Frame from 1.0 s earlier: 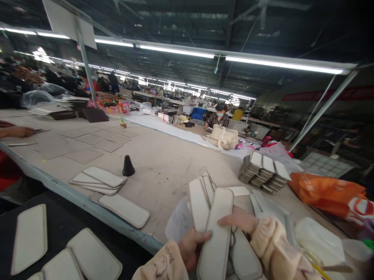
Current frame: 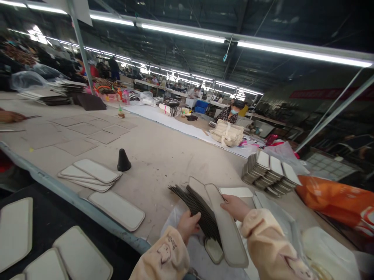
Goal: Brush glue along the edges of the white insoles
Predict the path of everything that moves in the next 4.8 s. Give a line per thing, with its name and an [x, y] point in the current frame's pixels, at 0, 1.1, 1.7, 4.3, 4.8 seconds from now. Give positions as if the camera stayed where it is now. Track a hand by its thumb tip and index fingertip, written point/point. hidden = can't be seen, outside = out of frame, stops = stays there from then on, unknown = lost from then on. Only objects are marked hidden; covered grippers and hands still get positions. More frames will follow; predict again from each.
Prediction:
stack of white insoles: [207, 218] [204, 192] [222, 194] [203, 196] [204, 198]
right hand: [223, 203]/[218, 203] [206, 207]/[211, 189] [213, 209]/[224, 190] [206, 194]/[205, 189] [204, 201]/[214, 181]

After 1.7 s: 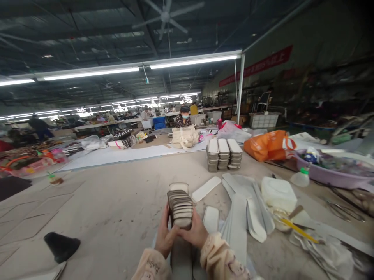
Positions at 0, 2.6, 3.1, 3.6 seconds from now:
stack of white insoles: [181, 208] [173, 219] [169, 224] [165, 225]
right hand: [174, 233]/[182, 203] [175, 215]/[175, 208] [168, 228]/[173, 198] [177, 235]/[173, 221]

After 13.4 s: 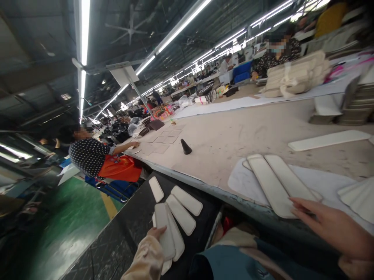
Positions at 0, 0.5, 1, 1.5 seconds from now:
white insole with grey edge: [164, 231] [169, 223] [166, 222] [176, 211]
left hand: [164, 225]/[162, 228] [173, 220]/[171, 226] [168, 213]/[170, 217] [177, 207]/[177, 208]
right hand: [296, 210]/[291, 201] [299, 210]/[292, 201] [299, 210]/[292, 202] [239, 212]/[232, 204]

